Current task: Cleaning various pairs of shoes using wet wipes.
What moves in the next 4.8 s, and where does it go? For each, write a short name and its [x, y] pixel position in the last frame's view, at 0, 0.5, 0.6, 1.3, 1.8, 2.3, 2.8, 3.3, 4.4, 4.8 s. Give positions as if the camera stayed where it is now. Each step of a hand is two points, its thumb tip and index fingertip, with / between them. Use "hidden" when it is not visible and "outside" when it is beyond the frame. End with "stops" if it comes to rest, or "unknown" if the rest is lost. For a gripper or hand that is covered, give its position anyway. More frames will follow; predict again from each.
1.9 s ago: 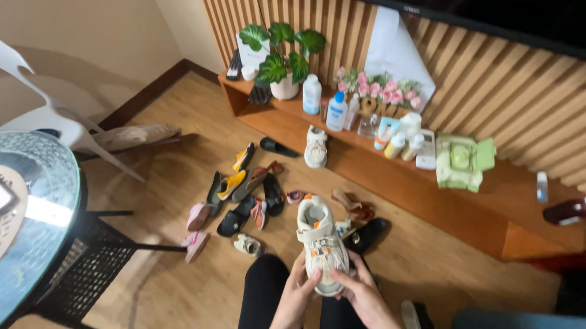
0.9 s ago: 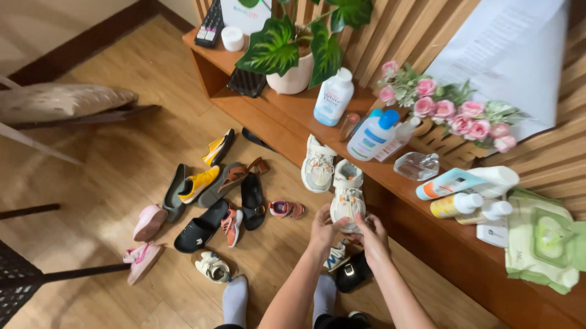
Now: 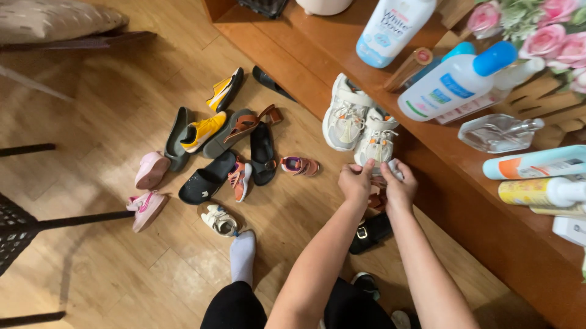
orange and purple child's sneaker: [240, 180] [240, 180] [240, 180] [240, 180] [251, 175] [251, 184] [254, 286] outside hidden hidden
white wet wipe: [395, 169] [322, 214] [306, 230] [275, 185] [269, 176] [275, 189] [299, 285] outside hidden hidden
left hand: [372, 159]/[360, 169] [311, 208]/[307, 208] [294, 222]/[291, 226] [247, 197]/[241, 206] [255, 193]/[250, 193] [242, 198]/[240, 195] [214, 308]/[216, 259] unknown
right hand: [378, 159]/[392, 157] [310, 222]/[319, 198] [291, 242]/[291, 223] [270, 185]/[274, 173] [265, 178]/[268, 160] [266, 184]/[273, 168] [298, 283]/[317, 229] outside unknown

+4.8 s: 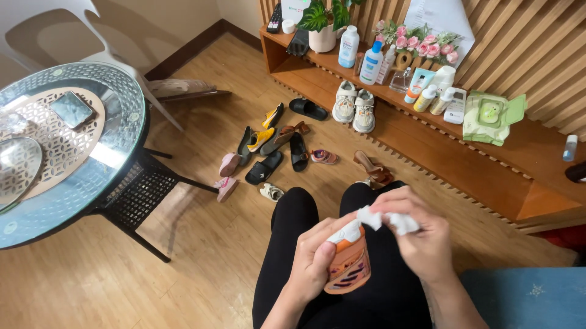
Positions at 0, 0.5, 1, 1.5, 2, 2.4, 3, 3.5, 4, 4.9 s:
orange and purple child's sneaker: [347, 260] [343, 266] [346, 267] [349, 253] [347, 250] [346, 231] [347, 244] [346, 246] [346, 246] [346, 227]
white wet wipe: [386, 220] [371, 264] [382, 243] [390, 224] [380, 225] [345, 276] [387, 210] [368, 231] [368, 227] [381, 200]
left hand: [331, 242]/[358, 217] [342, 255]/[357, 219] [342, 275]/[353, 212] [366, 270]/[358, 214] [363, 262]/[354, 214] [350, 252]/[349, 208] [360, 258]/[353, 212] [353, 247]/[357, 215] [353, 248]/[359, 221] [355, 253]/[350, 209]
right hand: [381, 213]/[372, 213] [374, 253]/[345, 246] [384, 241]/[350, 222] [396, 226]/[369, 217] [395, 224]/[361, 216] [340, 267]/[327, 261] [398, 200]/[371, 196] [366, 219]/[355, 212] [380, 215]/[354, 211] [379, 204]/[363, 198]

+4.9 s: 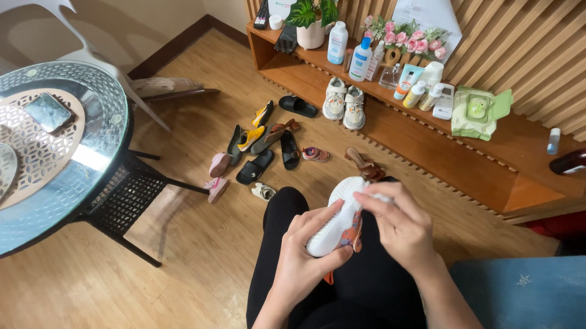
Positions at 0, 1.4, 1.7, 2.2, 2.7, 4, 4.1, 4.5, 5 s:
orange and purple child's sneaker: [339, 224] [326, 231] [333, 236] [338, 236] [335, 244] [329, 230] [328, 230] [326, 230] [318, 237]
white wet wipe: [374, 196] [347, 210] [356, 231] [347, 214] [326, 236] [356, 192] [363, 189] [339, 224] [346, 217]
left hand: [348, 249]/[343, 205] [330, 229]/[324, 215] [354, 257]/[337, 219] [352, 256]/[338, 219] [351, 257]/[342, 224] [340, 253]/[321, 216] [334, 253]/[318, 214] [338, 251]/[322, 212] [331, 234]/[315, 209]
right hand: [371, 200]/[356, 194] [358, 208]/[347, 209] [344, 227]/[341, 227] [360, 211]/[348, 219] [337, 246]/[322, 240] [368, 193]/[355, 190] [379, 192]/[363, 188] [353, 221]/[337, 219] [356, 217]/[347, 215]

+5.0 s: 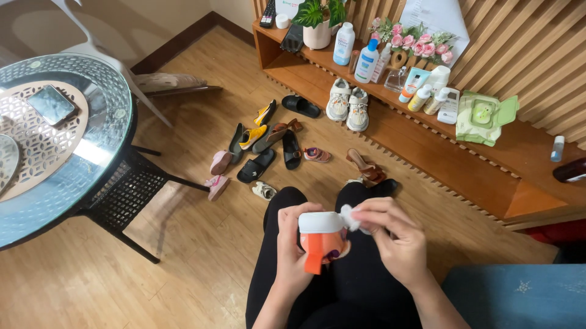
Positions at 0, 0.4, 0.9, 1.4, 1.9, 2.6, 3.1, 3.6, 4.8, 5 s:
orange and purple child's sneaker: [323, 238] [339, 246] [335, 244] [329, 237] [323, 228] [311, 216] [323, 219] [301, 217] [326, 229] [329, 236]
white wet wipe: [353, 218] [335, 227] [335, 230] [358, 230] [367, 240] [365, 226] [332, 222] [339, 231] [343, 220] [344, 217]
left hand: [337, 235]/[321, 210] [342, 233]/[338, 218] [326, 233]/[333, 222] [321, 227]/[334, 210] [337, 231]/[282, 189] [312, 223]/[278, 181] [327, 227]/[300, 188] [285, 211]/[272, 186] [301, 215]/[304, 187] [321, 225]/[326, 197]
right hand: [363, 218]/[353, 216] [353, 226]/[340, 228] [355, 232]/[342, 231] [343, 240]/[348, 215] [353, 238]/[353, 222] [368, 240]/[372, 206] [335, 222]/[331, 210] [345, 237]/[338, 228] [352, 224]/[343, 218] [351, 222]/[345, 216]

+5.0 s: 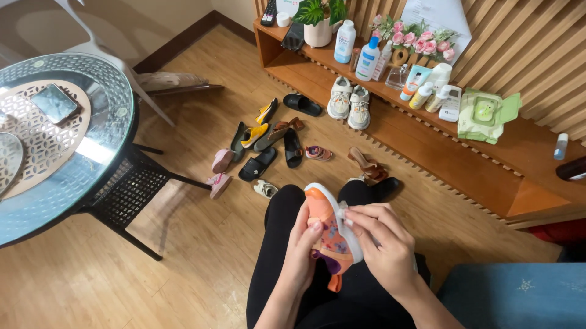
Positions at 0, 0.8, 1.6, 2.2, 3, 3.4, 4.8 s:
orange and purple child's sneaker: [330, 233] [314, 230] [337, 245] [342, 253] [332, 251] [321, 249] [336, 255]
white wet wipe: [344, 215] [316, 244] [342, 217] [336, 212] [348, 215] [354, 217] [341, 217]
left hand: [321, 222]/[326, 194] [299, 211]/[307, 205] [305, 219]/[332, 194] [301, 225]/[343, 203] [303, 210]/[346, 202] [286, 207]/[332, 199] [308, 210]/[354, 217]
right hand: [351, 220]/[345, 213] [328, 253]/[314, 250] [352, 216]/[341, 214] [350, 211]/[338, 210] [334, 254]/[321, 246] [372, 217]/[357, 221] [358, 217]/[344, 217]

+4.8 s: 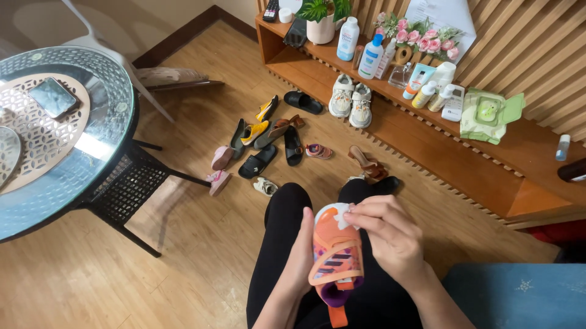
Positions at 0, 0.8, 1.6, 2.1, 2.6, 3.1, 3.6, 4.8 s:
orange and purple child's sneaker: [336, 254] [340, 252] [332, 197] [321, 171] [319, 176] [327, 183] [331, 192] [324, 182]
white wet wipe: [343, 217] [332, 225] [337, 179] [320, 184] [322, 187] [332, 163] [327, 166] [343, 147]
left hand: [308, 208]/[355, 216] [308, 212]/[336, 243] [296, 162]/[341, 168] [286, 148]/[320, 172] [282, 150]/[319, 153] [292, 150]/[332, 165] [296, 154]/[341, 155] [304, 138]/[343, 146]
right hand: [360, 216]/[346, 216] [347, 230]/[331, 230] [352, 175]/[339, 182] [348, 179]/[323, 187] [346, 195]/[322, 196] [349, 161]/[332, 165] [339, 172]/[326, 174] [355, 148]/[343, 145]

